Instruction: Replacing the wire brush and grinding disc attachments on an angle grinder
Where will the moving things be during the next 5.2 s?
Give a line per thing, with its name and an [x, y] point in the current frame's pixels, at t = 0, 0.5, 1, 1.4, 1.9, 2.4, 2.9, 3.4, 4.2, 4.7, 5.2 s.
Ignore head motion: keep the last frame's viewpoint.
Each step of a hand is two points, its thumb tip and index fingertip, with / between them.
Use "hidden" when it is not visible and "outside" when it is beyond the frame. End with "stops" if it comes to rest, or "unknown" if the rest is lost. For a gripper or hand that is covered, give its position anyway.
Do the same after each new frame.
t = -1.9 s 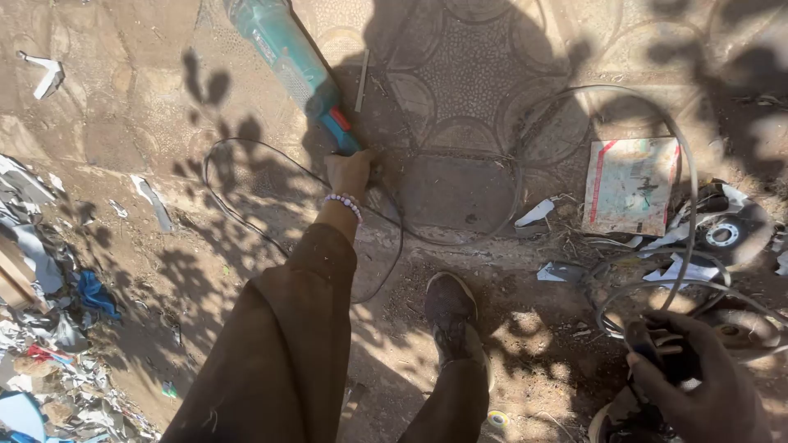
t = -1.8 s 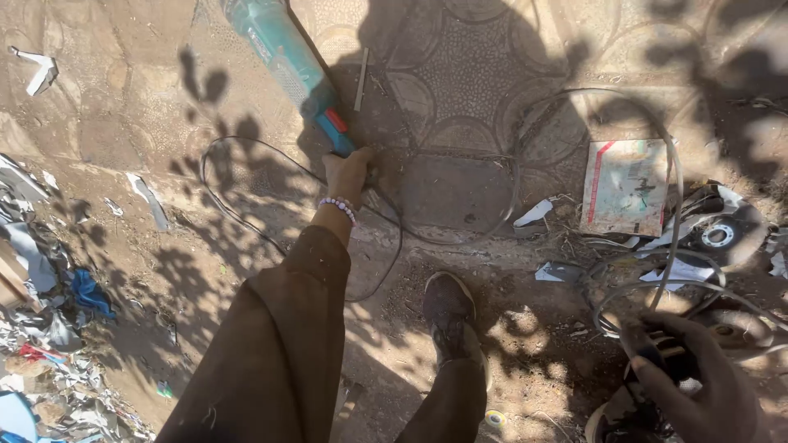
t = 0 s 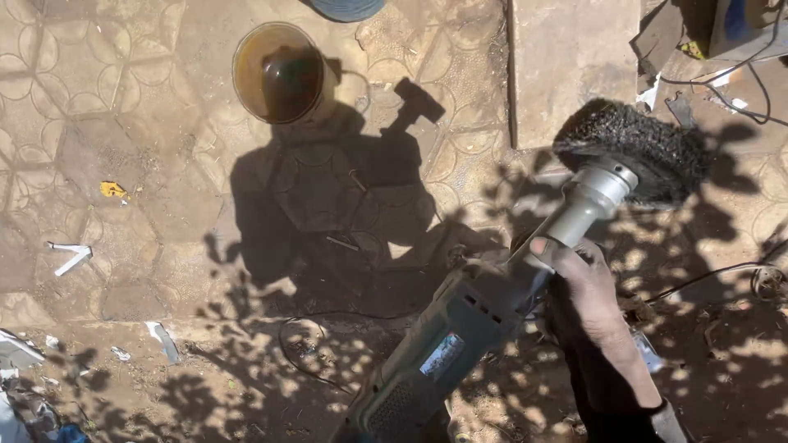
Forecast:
long teal straight grinder with wire brush wheel: [483, 302] [519, 63] [548, 35] [567, 27] [554, 57] [575, 42] stops
right hand: [528, 245]/[532, 245] outside [622, 7]/[604, 21] [621, 7]/[608, 33] [616, 68]/[620, 75] [787, 7]/outside outside outside/[732, 111] outside outside outside

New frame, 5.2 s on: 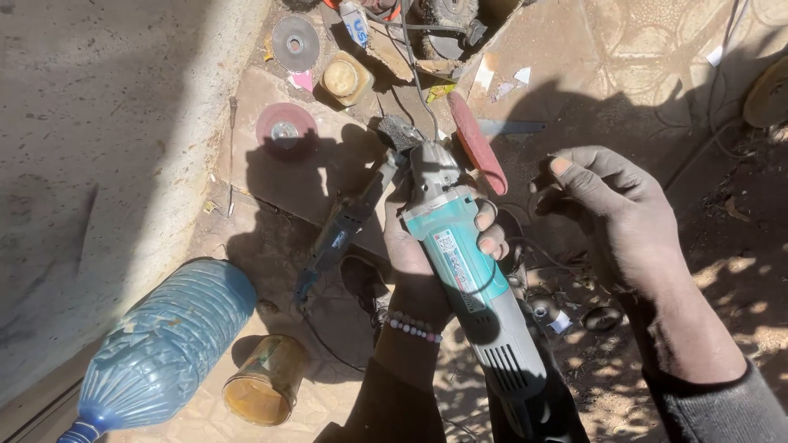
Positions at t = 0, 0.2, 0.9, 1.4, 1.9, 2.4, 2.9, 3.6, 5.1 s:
teal and grey corded angle grinder: [464, 265] [467, 270] [465, 265] [465, 276] [467, 279] [476, 273] [474, 272] [465, 269] [411, 266]
red abrasive disc with orange backing: [478, 144] [482, 157] [486, 154] [492, 171] [491, 168] [494, 160] [480, 164] [478, 162] [427, 160]
left hand: [420, 187]/[475, 203] [411, 202]/[472, 213] [415, 198]/[480, 207] [422, 207]/[478, 204] [425, 208]/[479, 201] [439, 206]/[486, 221] [428, 214]/[477, 214] [422, 211]/[472, 224] [377, 221]/[424, 213]
right hand: [557, 164]/[551, 169] [492, 148]/[483, 149] [525, 176]/[503, 161] [544, 141]/[534, 168] [535, 137]/[536, 157] [532, 128]/[489, 131] [519, 168]/[500, 156] [513, 143]/[483, 145] [440, 174]/[441, 144]

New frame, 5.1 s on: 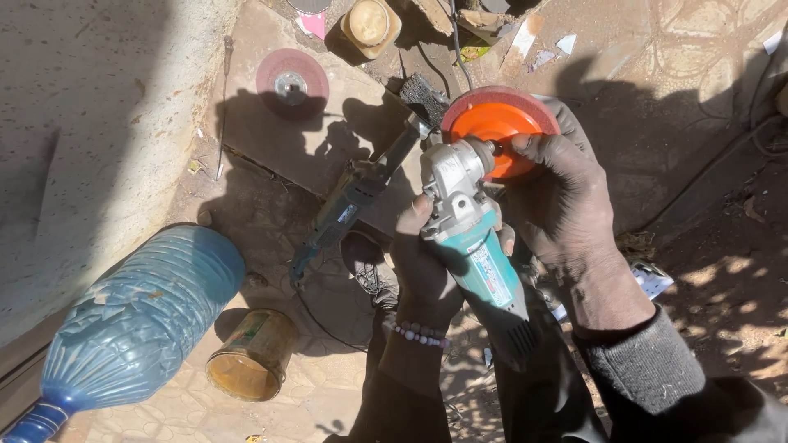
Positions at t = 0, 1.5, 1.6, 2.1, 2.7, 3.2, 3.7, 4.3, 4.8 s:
teal and grey corded angle grinder: [481, 261] [654, 350] [708, 419] outside outside outside outside outside outside
left hand: [425, 200]/[480, 195] [714, 329]/[675, 293] [775, 409]/[729, 374] outside outside outside outside outside outside
right hand: [518, 150]/[520, 111] [649, 396]/[631, 363] [684, 415]/[653, 423] [642, 419]/[633, 417] [728, 420]/[724, 417] outside outside [694, 439]/[690, 438] outside

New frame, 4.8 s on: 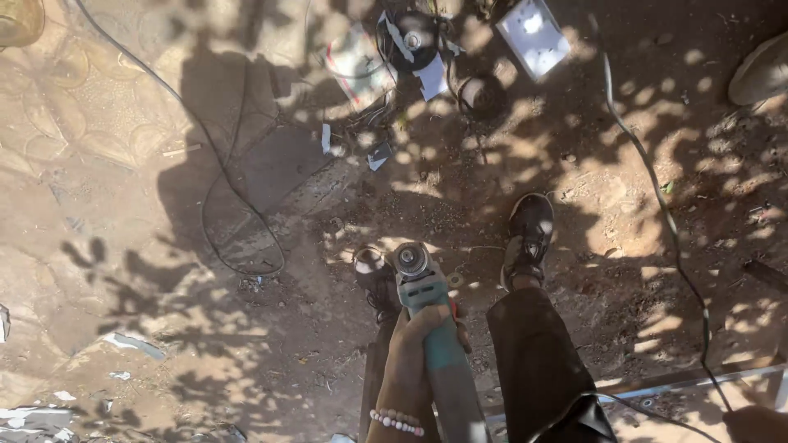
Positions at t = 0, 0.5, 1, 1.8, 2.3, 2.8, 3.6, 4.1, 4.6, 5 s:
teal and grey corded angle grinder: [441, 345] [410, 356] [424, 312] [434, 293] [429, 289] [422, 291] [409, 287] [430, 287] [431, 287] [418, 285]
dark grey flap disc: [410, 39] [410, 39] [410, 39] [410, 39] [410, 39] [410, 39] [420, 76] [426, 97] [414, 99] [435, 84]
left hand: [445, 310]/[446, 290] [411, 322]/[413, 313] [415, 289]/[420, 278] [431, 262]/[427, 259] [422, 258]/[420, 258] [421, 257]/[414, 256] [404, 258]/[405, 248] [428, 261]/[426, 261] [430, 260]/[426, 256] [419, 256]/[411, 255]
right hand: [727, 386]/[728, 383] [552, 256]/[547, 250] [486, 186]/[480, 163] [634, 133]/[629, 136] [688, 116]/[675, 117] unknown

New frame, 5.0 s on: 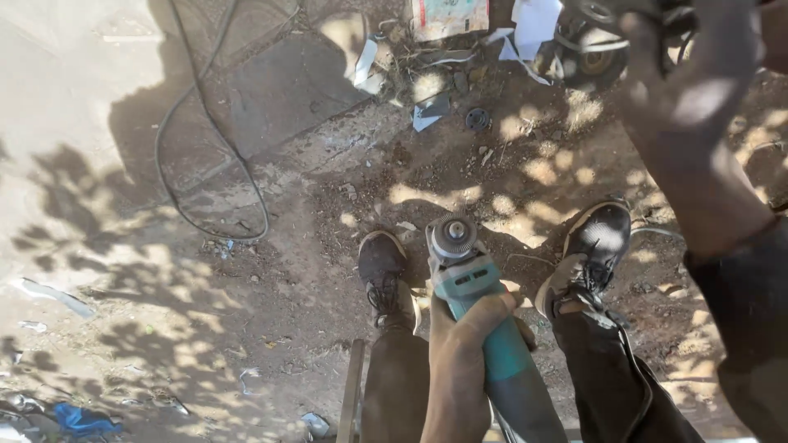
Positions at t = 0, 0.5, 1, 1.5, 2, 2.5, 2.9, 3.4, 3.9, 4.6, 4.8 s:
teal and grey corded angle grinder: [496, 345] [510, 357] [501, 356] [483, 357] [457, 344] [501, 350] [515, 336] [507, 339] [503, 333] [513, 336] [502, 324]
dark grey flap disc: [616, 12] [512, 255] [492, 221] [441, 219] [401, 237] [501, 243] [541, 218] [515, 212] [526, 205] [539, 199] [540, 200]
round metal lock nut: [478, 119] hidden hidden hidden hidden [586, 198] [531, 204] [508, 201] [515, 195] [524, 194] [516, 192]
left hand: [510, 303]/[483, 287] [526, 306]/[495, 263] [524, 308]/[478, 244] [501, 304]/[485, 273] [439, 287]/[461, 285] [508, 297]/[448, 238] [531, 272]/[490, 234] [518, 266]/[477, 214] [515, 256]/[478, 220] [523, 255]/[485, 225] [516, 257]/[478, 224]
right hand: [632, 10]/outside [551, 272]/[537, 274] [600, 276]/[543, 268] [498, 150]/[503, 137] [481, 139]/[492, 134] [646, 215]/[640, 171] [569, 220]/[568, 177] [530, 220]/[533, 168] [506, 213]/[562, 218] [521, 210]/[547, 180] [512, 206]/[544, 190]

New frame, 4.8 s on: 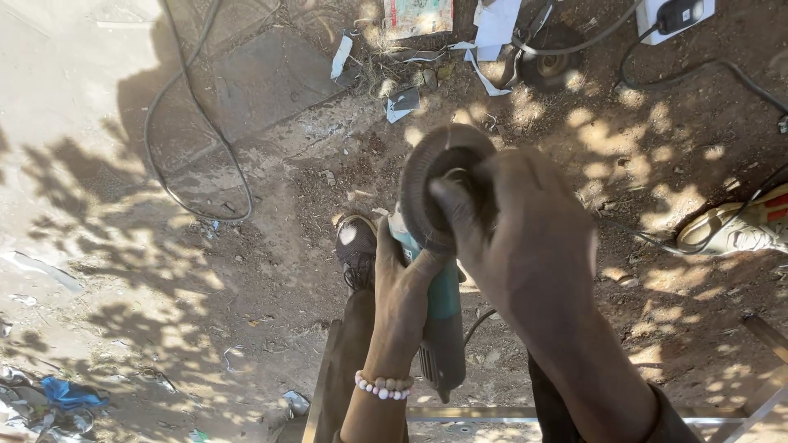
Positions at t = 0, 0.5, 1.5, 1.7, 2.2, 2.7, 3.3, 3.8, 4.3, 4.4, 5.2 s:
teal and grey corded angle grinder: [440, 289] [435, 288] [405, 233] [419, 233] [417, 244] [461, 194] [705, 108] [675, 134] hidden hidden hidden
dark grey flap disc: [451, 187] [464, 187] [386, 117] [392, 104] [381, 120] [453, 65] hidden hidden hidden hidden hidden
round metal lock nut: [457, 182] [468, 189] [392, 114] [398, 103] hidden hidden hidden hidden hidden hidden hidden
left hand: [447, 234]/[428, 208] [456, 231]/[432, 211] [321, 210]/[374, 177] [321, 192]/[371, 189] [332, 180]/[397, 174] [346, 184]/[401, 176] [399, 196]/[416, 189] [397, 197]/[413, 189] [418, 202]/[429, 196] [417, 204]/[426, 201] [444, 236]/[458, 230]
right hand: [445, 193]/[473, 181] [478, 160]/[500, 197] [380, 260]/[397, 223] [399, 281]/[406, 237] [409, 295]/[407, 256] [442, 245]/[456, 206] [646, 123]/[722, 85] [643, 140]/[668, 100] [657, 127]/[652, 90] [608, 126]/[605, 97] [593, 103]/[591, 103]

